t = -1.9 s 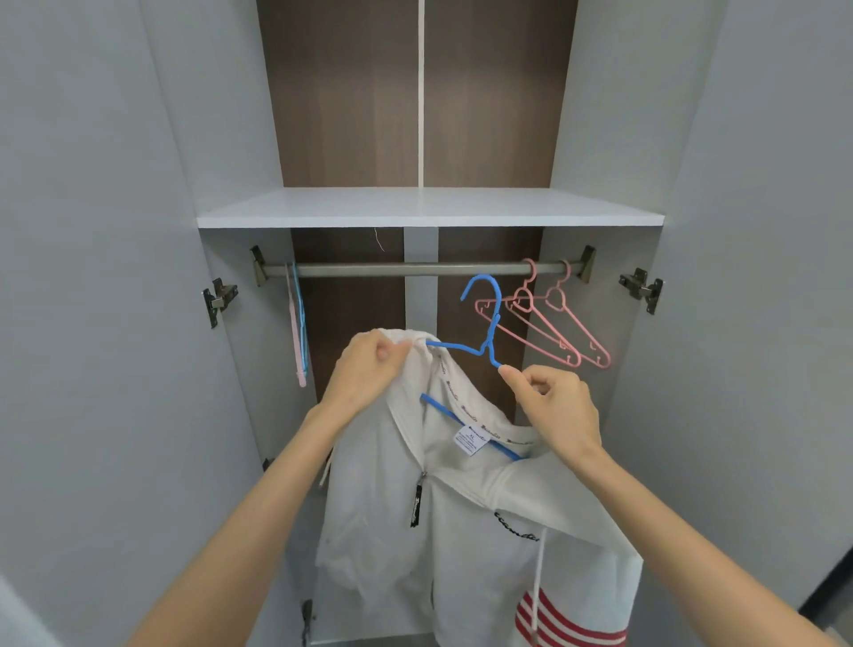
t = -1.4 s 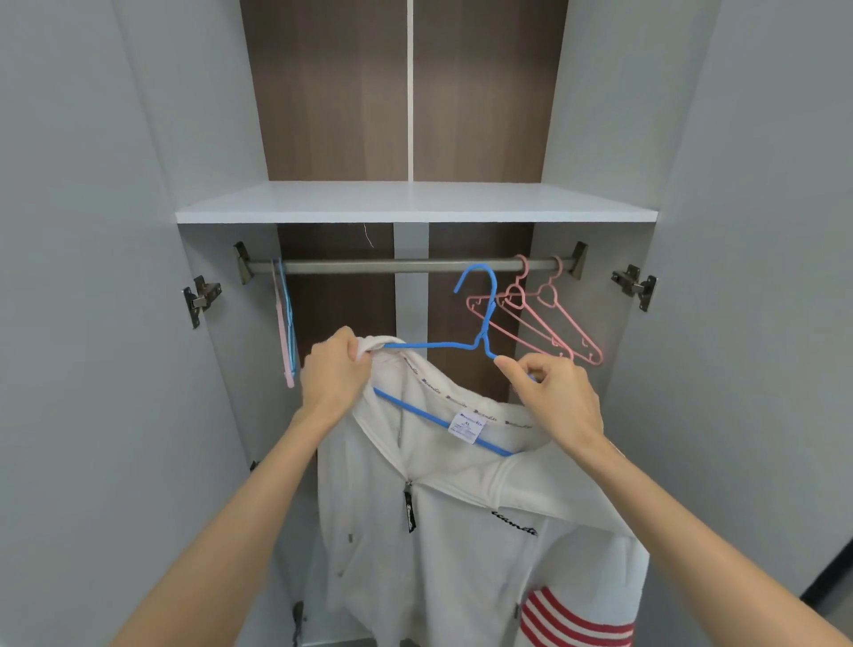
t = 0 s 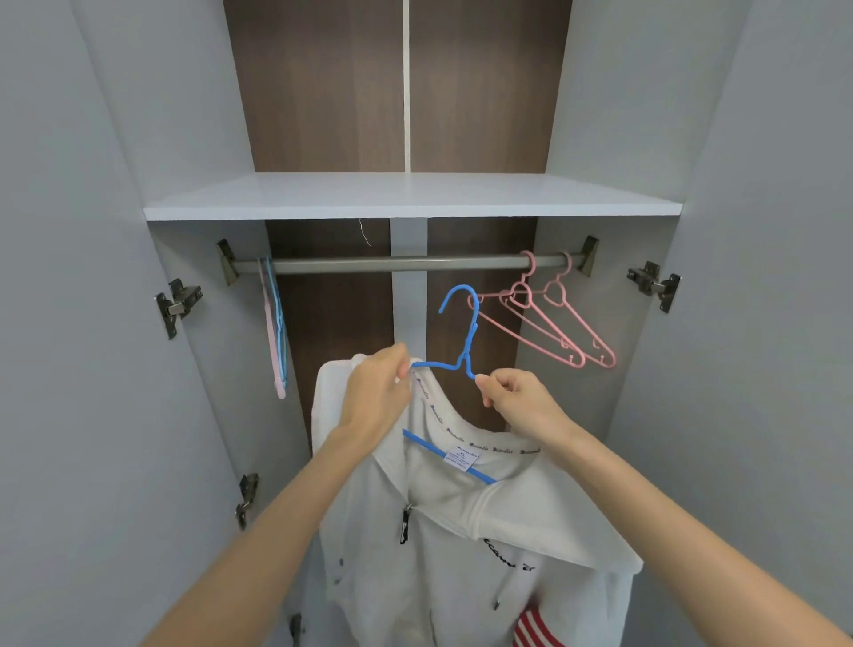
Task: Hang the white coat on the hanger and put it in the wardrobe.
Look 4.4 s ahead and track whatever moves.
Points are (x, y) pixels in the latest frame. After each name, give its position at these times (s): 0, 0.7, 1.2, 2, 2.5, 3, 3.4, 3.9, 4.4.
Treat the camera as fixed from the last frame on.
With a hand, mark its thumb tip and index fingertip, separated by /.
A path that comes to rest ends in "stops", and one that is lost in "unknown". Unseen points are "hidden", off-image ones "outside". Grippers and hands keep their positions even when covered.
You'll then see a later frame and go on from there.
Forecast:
white hooded coat with red stripes: (467, 527) (478, 518) (516, 494) (493, 505) (501, 488) (500, 476) (504, 501) (491, 494) (495, 432)
thin dark blue hanger: (461, 374) (477, 372) (497, 357) (505, 352) (506, 331) (503, 312) (494, 337) (507, 357) (504, 313)
left hand: (394, 373)/(395, 375) (468, 444)/(469, 442) (520, 426)/(511, 450) (511, 440)/(514, 406) (494, 419)/(498, 389) (481, 449)/(485, 444) (485, 450)/(485, 455) (452, 358)/(445, 337) (474, 298)/(471, 282)
right hand: (478, 374)/(492, 406) (482, 374)/(488, 382) (498, 364)/(482, 365) (526, 355)/(509, 360) (531, 333)/(515, 342) (527, 315)/(512, 326) (518, 340)/(528, 355) (524, 360)/(523, 362) (512, 313)/(517, 318)

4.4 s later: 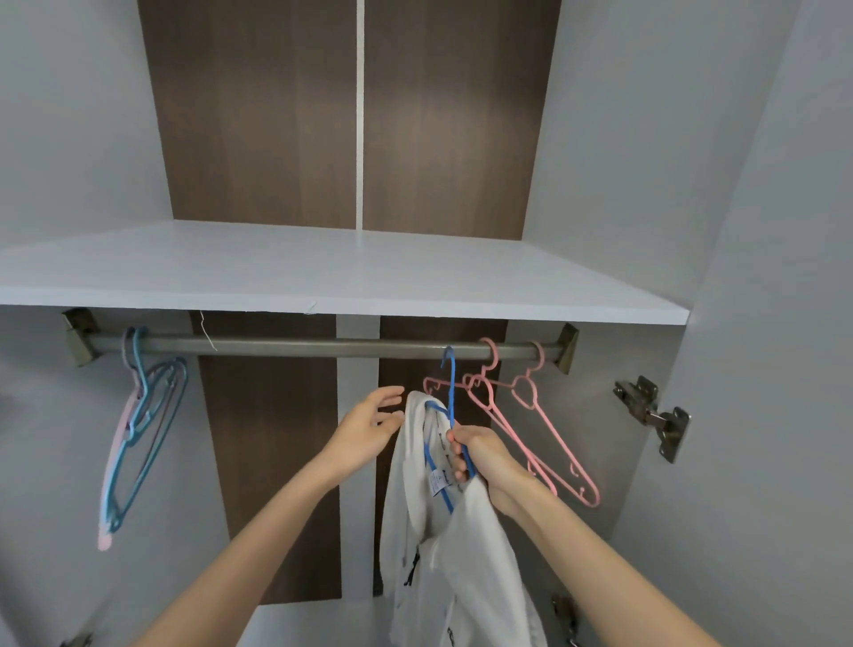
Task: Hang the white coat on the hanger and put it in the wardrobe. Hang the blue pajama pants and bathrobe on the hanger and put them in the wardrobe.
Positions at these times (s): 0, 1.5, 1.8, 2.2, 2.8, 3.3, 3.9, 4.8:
white hooded coat with red stripes: (453, 547) (439, 526) (436, 538) stops
thin dark blue hanger: (450, 424) (432, 400) stops
left hand: (402, 412)/(403, 385) (379, 378)/(386, 338) (329, 412)/(332, 374) outside/(135, 632) unknown
right hand: (454, 435)/(455, 449) (442, 402)/(440, 388) (406, 428)/(397, 416) (254, 641)/(233, 627) unknown

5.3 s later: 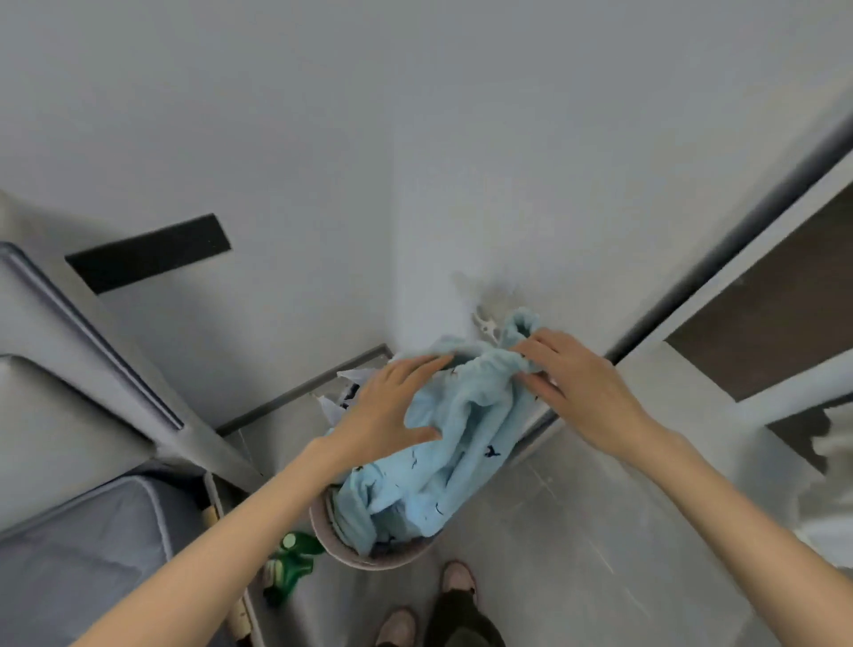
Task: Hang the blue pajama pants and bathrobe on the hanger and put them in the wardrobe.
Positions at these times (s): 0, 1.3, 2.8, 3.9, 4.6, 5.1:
light blue penguin pajama pants: (433, 440) outside outside outside outside outside
left hand: (444, 434)/(449, 357) outside outside outside outside outside

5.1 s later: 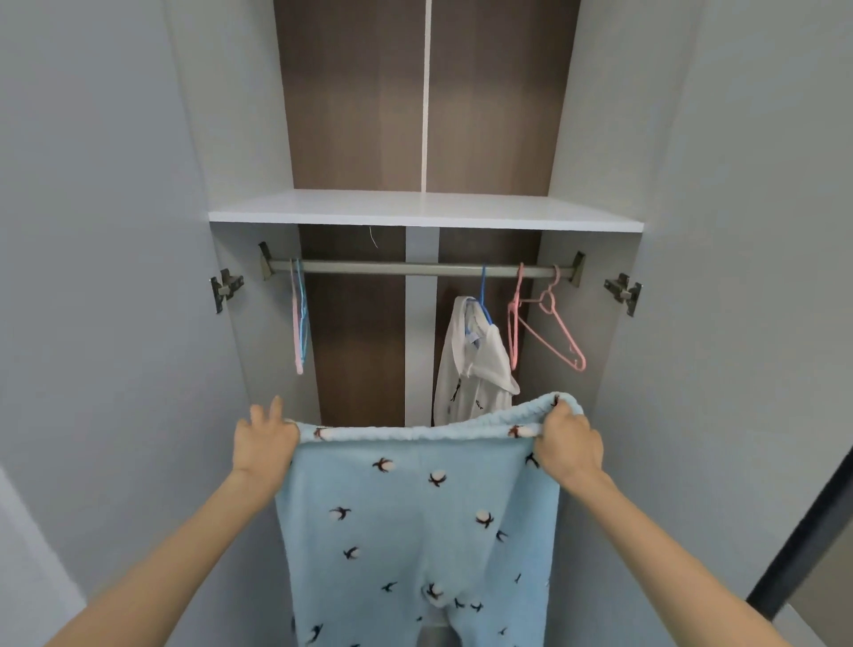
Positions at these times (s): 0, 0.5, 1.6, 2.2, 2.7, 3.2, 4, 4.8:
light blue penguin pajama pants: (420, 527) (436, 484) (264, 451) (276, 424) (307, 428) (326, 443) (338, 548) (332, 538)
wide light blue plastic hanger: (303, 313) (303, 313) (304, 315) (319, 297) (382, 311) (408, 297) (450, 400) (418, 399)
left hand: (269, 442)/(282, 428) (357, 402)/(330, 407) (245, 357)/(234, 373) (245, 354)/(238, 371) (294, 353)/(276, 366) (313, 368)/(292, 382) (323, 424)/(308, 440) (326, 397)/(313, 428)
right hand: (551, 434)/(562, 402) (531, 432)/(539, 418) (304, 325)/(308, 326) (329, 306)/(330, 317) (403, 303)/(401, 308) (428, 288)/(426, 294) (531, 348)/(549, 389) (492, 346)/(513, 379)

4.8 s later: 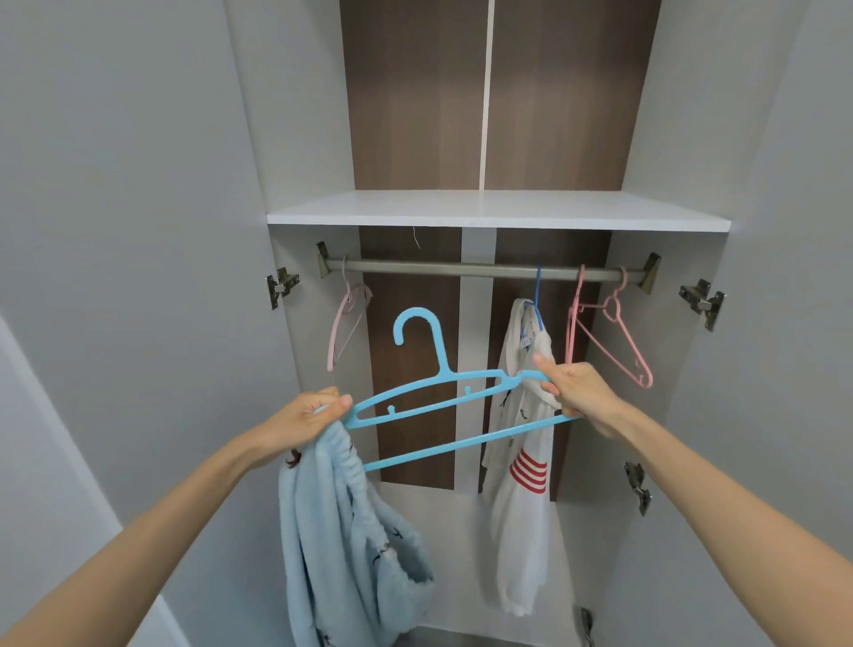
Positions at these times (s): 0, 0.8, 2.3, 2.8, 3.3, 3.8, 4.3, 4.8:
light blue penguin pajama pants: (346, 540) (320, 526) (322, 537) (361, 561) (385, 529) (382, 523) (408, 492) (411, 483)
wide light blue plastic hanger: (450, 407) (408, 412) (394, 392) (361, 437) (397, 453) (401, 421) (430, 380) (435, 376)
left hand: (353, 398)/(338, 429) (358, 387)/(333, 402) (375, 378)/(339, 389) (347, 429)/(319, 438) (391, 441)/(377, 436) (394, 419)/(368, 421) (348, 363)/(316, 380) (361, 376)/(330, 375)
right hand: (530, 357)/(551, 395) (491, 382)/(495, 415) (372, 532)/(370, 520) (495, 472)/(479, 477) (466, 421)/(465, 417) (451, 414)/(453, 391) (471, 375)/(468, 384) (477, 372)/(481, 383)

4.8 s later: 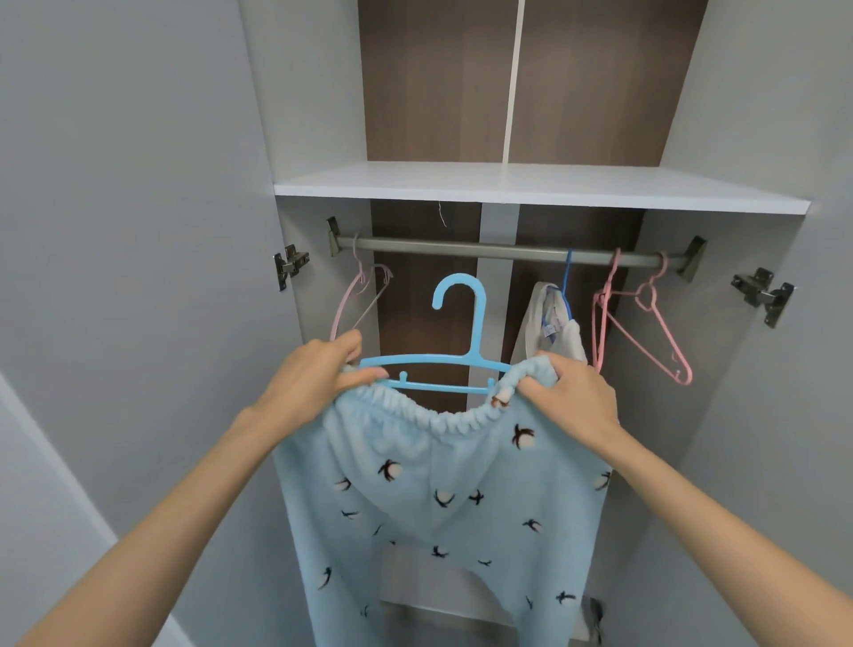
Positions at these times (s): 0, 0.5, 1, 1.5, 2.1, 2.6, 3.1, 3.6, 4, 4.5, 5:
light blue penguin pajama pants: (440, 494) (434, 510) (430, 540) (454, 527) (469, 514) (460, 516) (468, 510) (447, 499) (447, 491) (453, 510) (458, 513)
wide light blue plastic hanger: (467, 374) (466, 401) (460, 422) (478, 406) (503, 395) (502, 401) (509, 383) (476, 376) (477, 379) (470, 382) (466, 382)
left hand: (383, 372)/(347, 369) (394, 404)/(350, 423) (393, 409)/(347, 436) (346, 383)/(353, 391) (352, 365)/(343, 395) (375, 387)/(386, 390) (417, 376)/(391, 391) (388, 362)/(382, 377) (389, 383)/(364, 400) (378, 386)/(362, 405) (403, 395)/(399, 400)
right hand: (514, 369)/(517, 382) (547, 364)/(558, 359) (484, 420)/(501, 433) (502, 399)/(516, 425) (527, 394)/(527, 414) (524, 401)/(530, 424) (527, 385)/(540, 400) (559, 404)/(555, 408) (561, 363)/(558, 368) (523, 399)/(531, 405) (525, 390)/(532, 397)

